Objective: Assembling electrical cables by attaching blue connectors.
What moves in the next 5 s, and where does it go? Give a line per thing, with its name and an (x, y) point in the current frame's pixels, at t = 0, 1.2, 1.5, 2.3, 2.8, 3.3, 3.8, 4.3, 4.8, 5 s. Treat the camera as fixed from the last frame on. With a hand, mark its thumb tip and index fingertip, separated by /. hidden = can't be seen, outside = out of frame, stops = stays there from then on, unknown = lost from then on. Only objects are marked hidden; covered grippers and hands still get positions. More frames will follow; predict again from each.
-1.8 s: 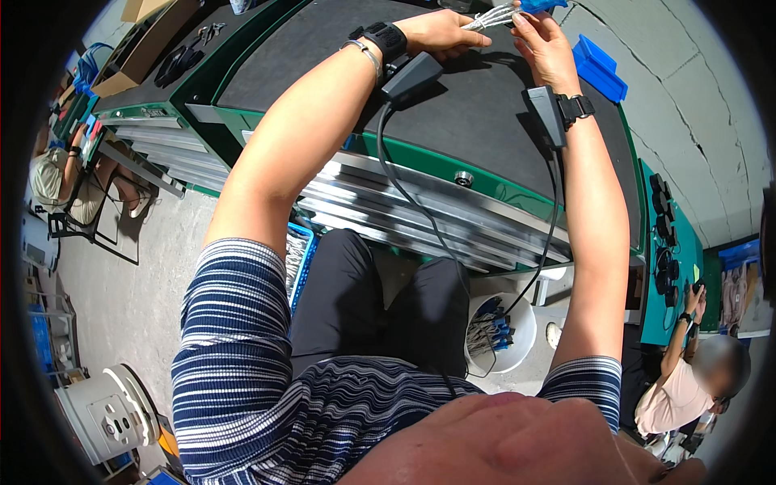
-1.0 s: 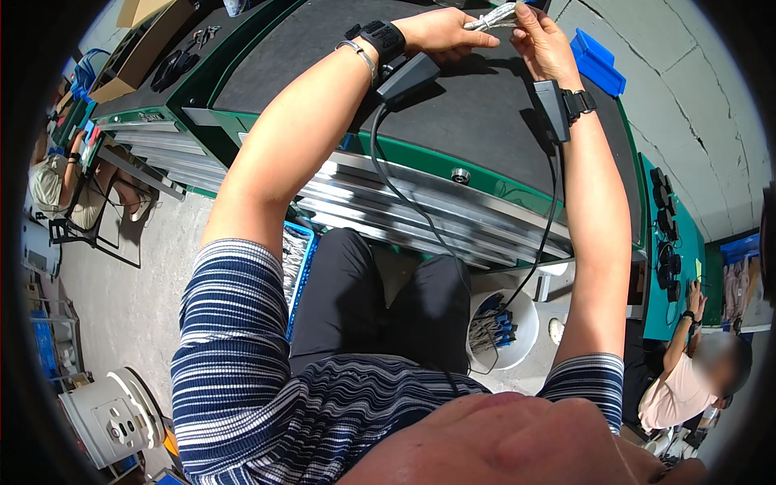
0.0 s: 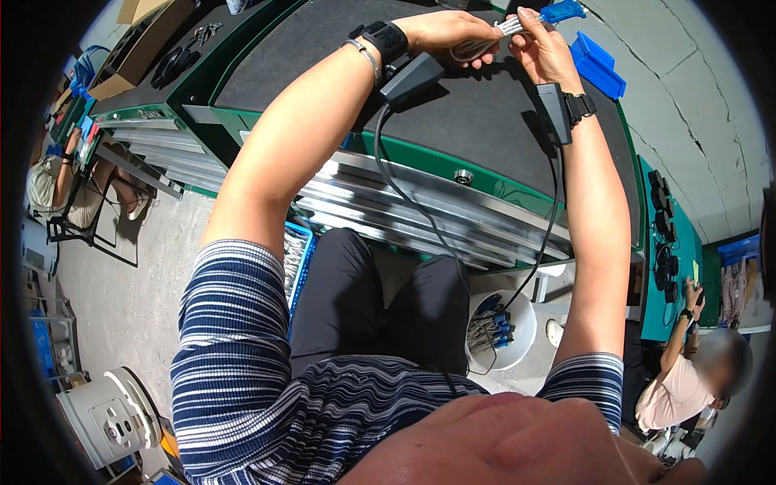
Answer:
coiled silver cable with blue connector: (507, 28) (509, 28) (505, 22) (502, 24) (502, 24) (499, 23) (502, 22) (503, 24) (494, 23) (492, 20)
left hand: (501, 33)/(493, 55) (503, 47)/(494, 59) (494, 42)/(488, 49) (490, 30)/(485, 38) (489, 34)/(484, 40) (495, 45)/(481, 47) (494, 45)/(481, 46) (495, 47)/(477, 56) (483, 44)/(470, 49) (483, 43)/(469, 48)
right hand: (523, 11)/(517, 19) (535, 10)/(518, 7) (533, 8)/(517, 14) (525, 9)/(512, 20) (530, 13)/(515, 17) (522, 12)/(505, 11) (531, 10)/(508, 9) (538, 6)/outside (562, 13)/(541, 5) (563, 10)/outside

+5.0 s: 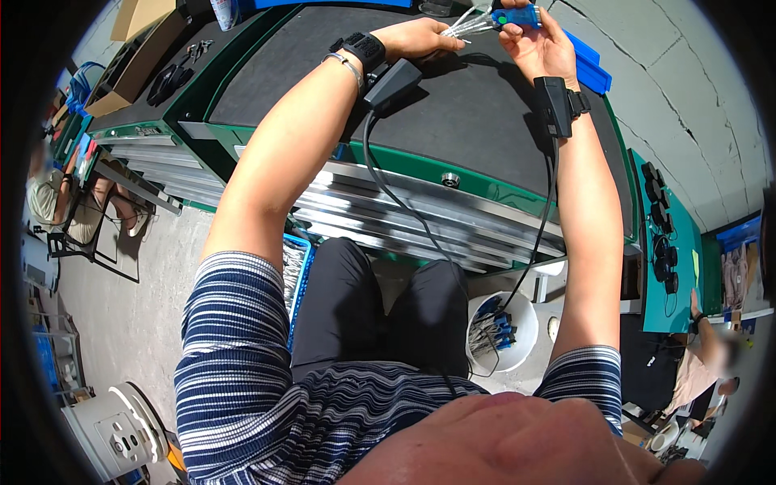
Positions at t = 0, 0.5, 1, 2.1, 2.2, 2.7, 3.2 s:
coiled silver cable with blue connector: (473, 24) (471, 25) (472, 26) (486, 28) (481, 23) (483, 23) (493, 25)
left hand: (466, 47)/(453, 53) (466, 49)/(452, 57) (467, 54)/(453, 57) (476, 49)/(463, 52) (470, 42)/(458, 47) (470, 42)/(457, 45) (487, 48)/(476, 47)
right hand: (542, 9)/outside (540, 4)/(517, 2) (541, 5)/(524, 4) (549, 10)/(518, 7) (568, 15)/(528, 2) (554, 8)/(535, 7) (525, 6)/(505, 12)

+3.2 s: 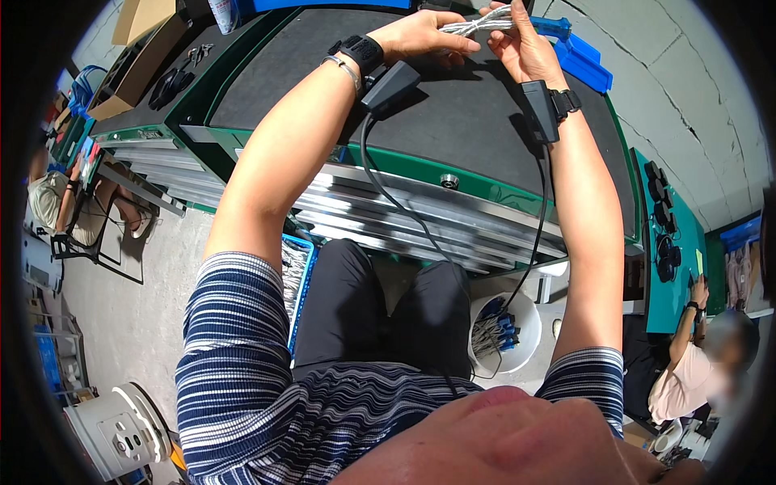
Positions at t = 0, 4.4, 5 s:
left hand: (479, 47)/(469, 47) (289, 348)/(280, 350) (377, 100)/(356, 98)

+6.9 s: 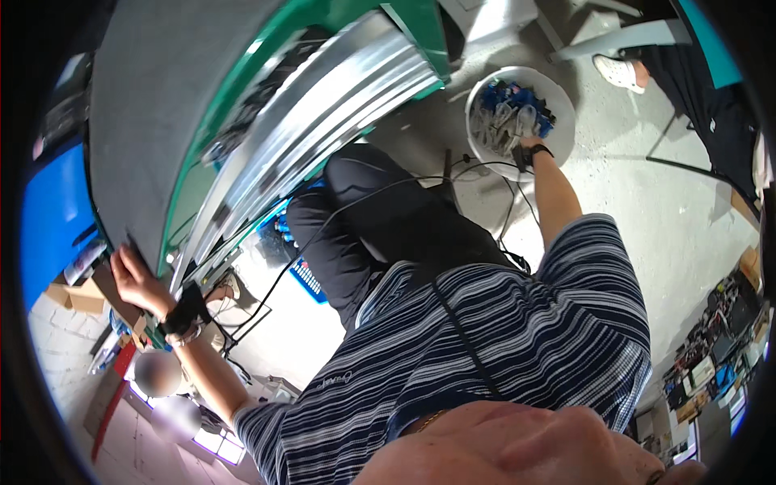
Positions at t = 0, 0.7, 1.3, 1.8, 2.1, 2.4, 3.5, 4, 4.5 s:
coiled silver cable with blue connector: (525, 124) (556, 122) (588, 118) hidden hidden (75, 83) hidden (88, 126) (103, 112)
coiled silver cable with blue connector: hidden hidden (572, 135) (672, 97) hidden (55, 268) (51, 287) (65, 327) (65, 327)
left hand: (121, 247)/(127, 244) (136, 220)/(142, 223) (388, 287)/(402, 276) (494, 273)/(525, 269) (437, 251)/(478, 240) (82, 181)/(84, 152) (94, 114)/(120, 73) (70, 146)/(87, 112) (112, 124)/(101, 97)
right hand: (514, 138)/(523, 142) (549, 130)/(547, 135) (584, 132)/(584, 137) (690, 75)/(680, 43) unknown

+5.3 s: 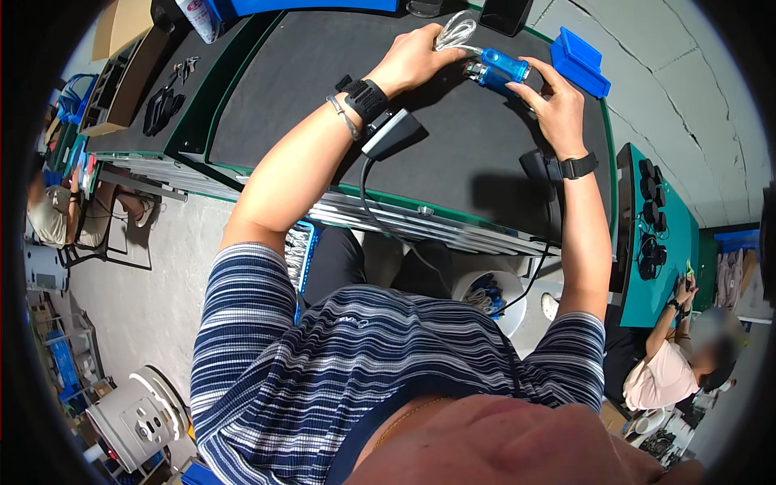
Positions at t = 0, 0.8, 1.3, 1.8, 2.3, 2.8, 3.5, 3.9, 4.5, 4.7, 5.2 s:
coiled silver cable with blue connector: (455, 39) (460, 30) (458, 20) (456, 27) (457, 33) (456, 28) (470, 38) (479, 47) (500, 70) (502, 76) (500, 81)
left hand: (464, 53)/(445, 42) (479, 43)/(457, 54) (476, 28)/(455, 46) (477, 39)/(452, 51) (474, 46)/(456, 49) (474, 39)/(451, 51) (483, 51)/(461, 61) (483, 65)/(470, 57) (483, 63)/(474, 85) (486, 67)/(477, 92) (491, 101)/(482, 101)
right hand: (512, 85)/(526, 63) (517, 86)/(528, 61) (538, 74)/(544, 52) (519, 87)/(525, 57) (514, 88)/(520, 62) (574, 65)/(520, 53) (586, 80)/(526, 59) (591, 67)/(538, 54) (557, 64)/(527, 56) (541, 67)/(507, 65) (529, 72)/(510, 75)

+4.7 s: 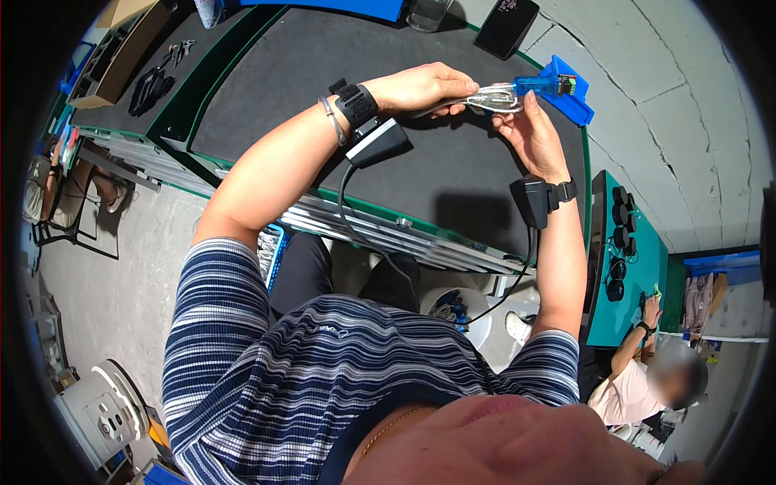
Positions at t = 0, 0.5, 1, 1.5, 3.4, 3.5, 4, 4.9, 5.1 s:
coiled silver cable with blue connector: (492, 97) (490, 101) (495, 106) (495, 106) (483, 113) (483, 113) (488, 93) (494, 87) (495, 96)
left hand: (478, 87)/(466, 110) (479, 120)/(469, 119) (485, 132)/(477, 131) (486, 128)/(475, 129) (472, 125)/(467, 115) (472, 125)/(467, 114) (474, 112)/(472, 99) (465, 111)/(469, 94) (472, 111)/(473, 97)
right hand: (532, 92)/(498, 86) (519, 96)/(500, 97) (535, 94)/(510, 92) (527, 94)/(516, 86) (507, 98)/(511, 116) (507, 98)/(511, 117) (540, 90)/(525, 105) (517, 95)/(507, 91) (526, 94)/(501, 93)

